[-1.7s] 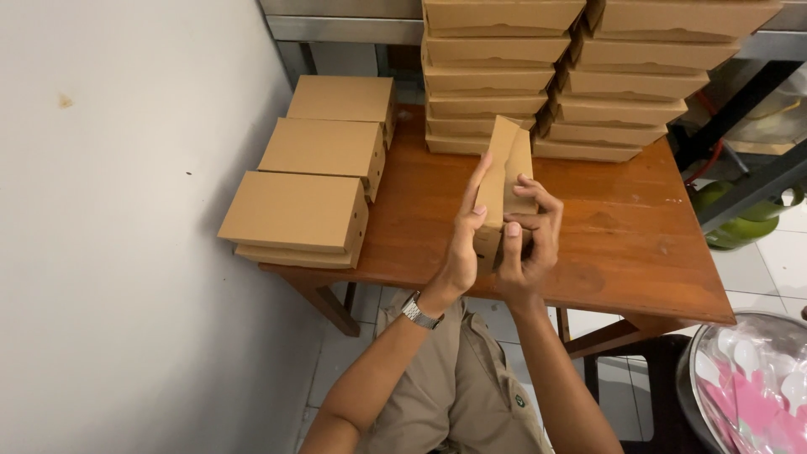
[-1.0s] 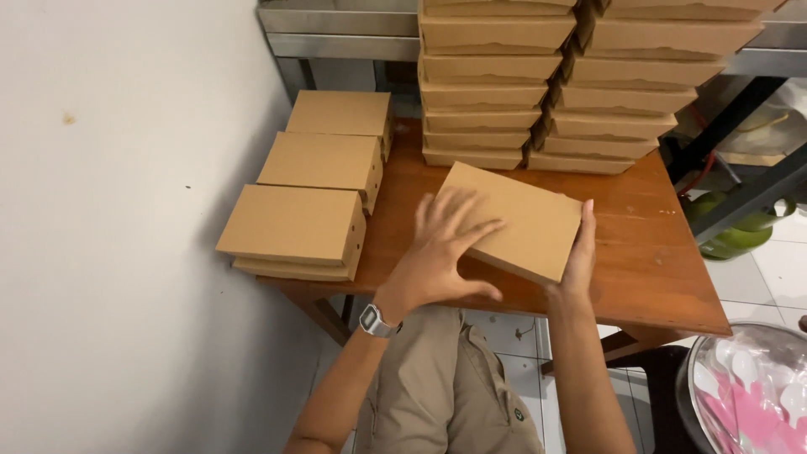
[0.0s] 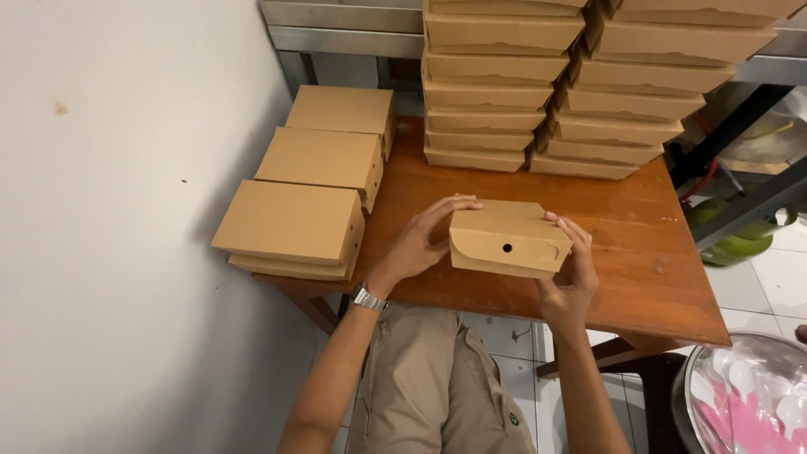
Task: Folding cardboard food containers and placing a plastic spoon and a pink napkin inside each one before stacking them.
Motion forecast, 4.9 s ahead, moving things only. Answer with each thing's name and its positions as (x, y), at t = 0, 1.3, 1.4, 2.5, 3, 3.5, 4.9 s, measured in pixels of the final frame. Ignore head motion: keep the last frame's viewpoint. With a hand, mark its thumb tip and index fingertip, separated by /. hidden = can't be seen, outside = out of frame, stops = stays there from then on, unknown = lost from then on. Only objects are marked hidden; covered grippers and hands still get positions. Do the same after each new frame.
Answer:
brown cardboard food box: (508, 238) (493, 223) (486, 224) (497, 227) (499, 227) (494, 218) outside
left hand: (459, 248)/(478, 208) (427, 193)/(441, 190) (428, 192)/(455, 194) (449, 223)/(438, 200) (447, 236)/(434, 213) (438, 218)/(436, 206) outside
right hand: (523, 257)/(559, 221) (503, 253)/(534, 243) (496, 260)/(524, 248) (539, 264)/(574, 241) (542, 255)/(563, 236) (569, 245)/(547, 232) (543, 248)/(525, 252)

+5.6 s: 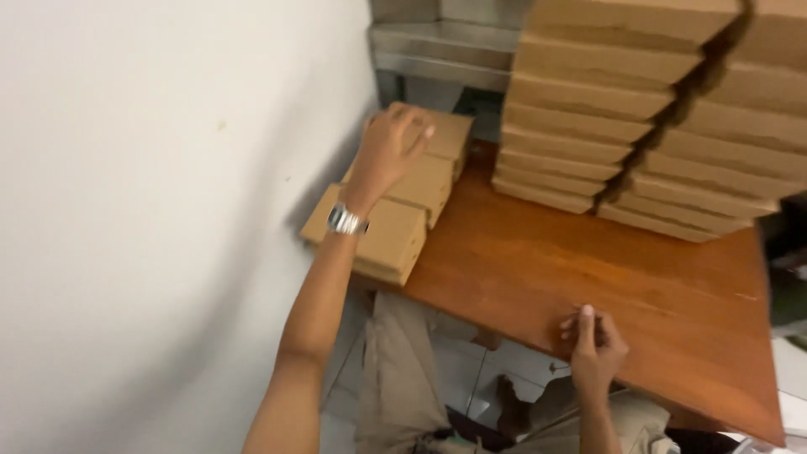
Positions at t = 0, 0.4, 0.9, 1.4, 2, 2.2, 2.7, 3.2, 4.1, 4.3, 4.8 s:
brown cardboard food box: (375, 233) (375, 233) (358, 238) (555, 298) (567, 307) (555, 288) (570, 295) (565, 265) (582, 264) (588, 261) (583, 252)
left hand: (431, 128)/(427, 126) (305, 248)/(290, 234) (312, 255)/(291, 248) (577, 261)/(587, 224) (599, 284)/(582, 224) (564, 268)/(580, 234) (553, 266)/(556, 212) (482, 230)/(518, 216) (568, 249)/(584, 214) (578, 250)/(592, 216) (572, 241)/(582, 213)
right hand: (588, 308)/(572, 312) (574, 305)/(562, 309) (571, 304)/(559, 307) (566, 297)/(567, 270) (587, 331)/(603, 267) (529, 313)/(600, 256) (566, 308)/(600, 256) (627, 329)/(674, 280) outside outside outside

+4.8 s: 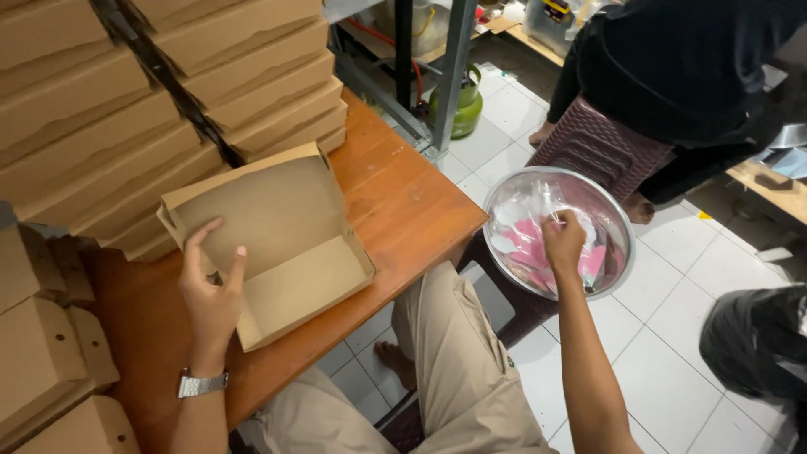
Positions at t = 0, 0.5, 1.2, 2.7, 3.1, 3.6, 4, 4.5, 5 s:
brown cardboard food box: (270, 245) (283, 247) (276, 244) (300, 282) (297, 289) (304, 308) (286, 363) (294, 367) (215, 332)
wrapped plastic spoon with pink napkin: (552, 221) (406, 189) (297, 271) (315, 287) hidden hidden hidden hidden hidden
left hand: (244, 252)/(219, 222) (232, 250)/(218, 225) (185, 259)/(208, 224) (208, 319)/(202, 292) (221, 333)/(216, 306) (264, 299)/(261, 243) (215, 353)/(205, 251) (308, 367)/(233, 250) (196, 290)/(220, 259)
right hand: (542, 220)/(548, 217) (405, 207)/(426, 203) (313, 285)/(297, 264) (349, 234)/(339, 228) (386, 306)/(342, 233) (332, 261)/(323, 231) (301, 312)/(280, 273) (298, 295)/(317, 254) (213, 401)/(138, 348)

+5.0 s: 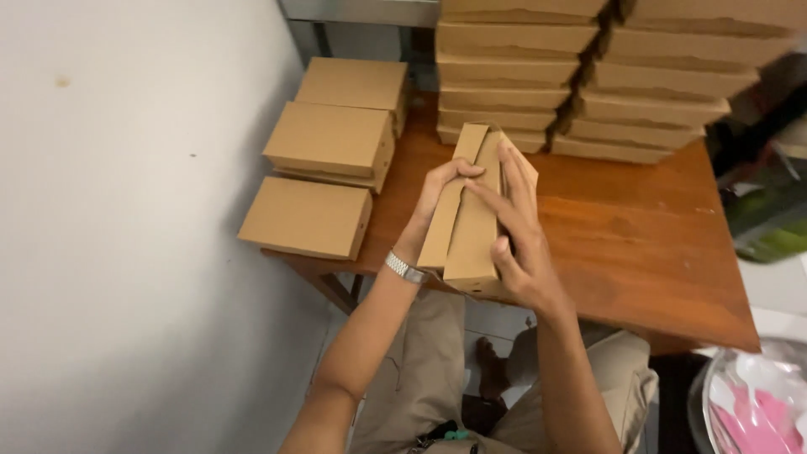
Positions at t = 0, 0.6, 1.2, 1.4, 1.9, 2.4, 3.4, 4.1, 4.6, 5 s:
brown cardboard food box: (477, 211) (501, 182) (515, 182) (516, 181) (539, 190) (522, 188) (526, 193) (504, 179) (515, 191) (515, 160)
left hand: (473, 176)/(495, 169) (486, 207)/(472, 148) (486, 226)/(481, 149) (485, 225)/(482, 147) (509, 252)/(519, 161) (535, 237)/(497, 155) (490, 211)/(491, 153) (483, 204)/(447, 158) (495, 206)/(494, 195) (461, 213)/(441, 156)
right hand: (496, 245)/(464, 177) (502, 254)/(495, 225) (514, 258)/(504, 239) (517, 256)/(505, 240) (575, 251)/(596, 168) (526, 225)/(540, 199) (543, 227)/(601, 181) (592, 195)/(581, 156) (566, 193)/(558, 165) (588, 193)/(592, 194)

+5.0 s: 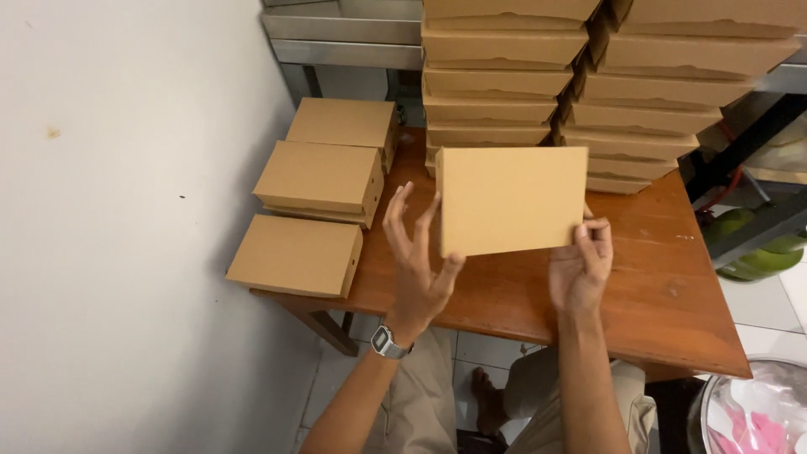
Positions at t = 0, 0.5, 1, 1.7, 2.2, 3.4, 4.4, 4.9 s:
brown cardboard food box: (512, 199) (500, 223) (453, 243) (517, 197) (528, 191) outside outside outside
left hand: (464, 254)/(441, 198) (443, 211)/(443, 195) (432, 238)/(449, 207) (415, 211)/(444, 198) (421, 215)/(444, 190) (520, 232)/(517, 202) (515, 223)/(509, 212) (514, 223)/(509, 212)
right hand: (583, 228)/(587, 229) (520, 298)/(560, 247) (487, 335)/(504, 322) (565, 249)/(606, 206) (578, 237)/(601, 204) outside outside outside

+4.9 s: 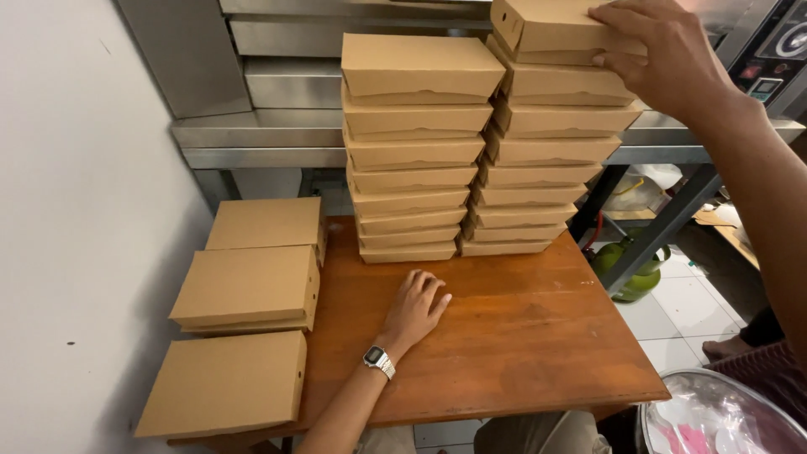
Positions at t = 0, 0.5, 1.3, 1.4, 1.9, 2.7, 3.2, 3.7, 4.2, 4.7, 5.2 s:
brown cardboard food box: (246, 286) (246, 286) (246, 286) (246, 286) (248, 283) (458, 310) (455, 315) (484, 331) (501, 344) (489, 309) (491, 301)
left hand: (450, 296)/(443, 286) (449, 298)/(443, 288) (444, 300)/(442, 293) (437, 312)/(435, 300) (234, 320)/(245, 291) (444, 329)/(391, 277) (481, 332)/(427, 268) (384, 319)/(404, 312) (471, 302)/(487, 293) (474, 288)/(481, 257) (479, 281)/(484, 257)
right hand: (600, 56)/(596, 11) (722, 77)/(758, 46) (554, 361)/(540, 355) (490, 358)/(481, 330) (502, 346)/(489, 339) (501, 330)/(492, 298) (442, 358)/(438, 315) (561, 320)/(552, 300) (570, 308)/(557, 289) (774, 408)/(717, 386) outside/(757, 450)

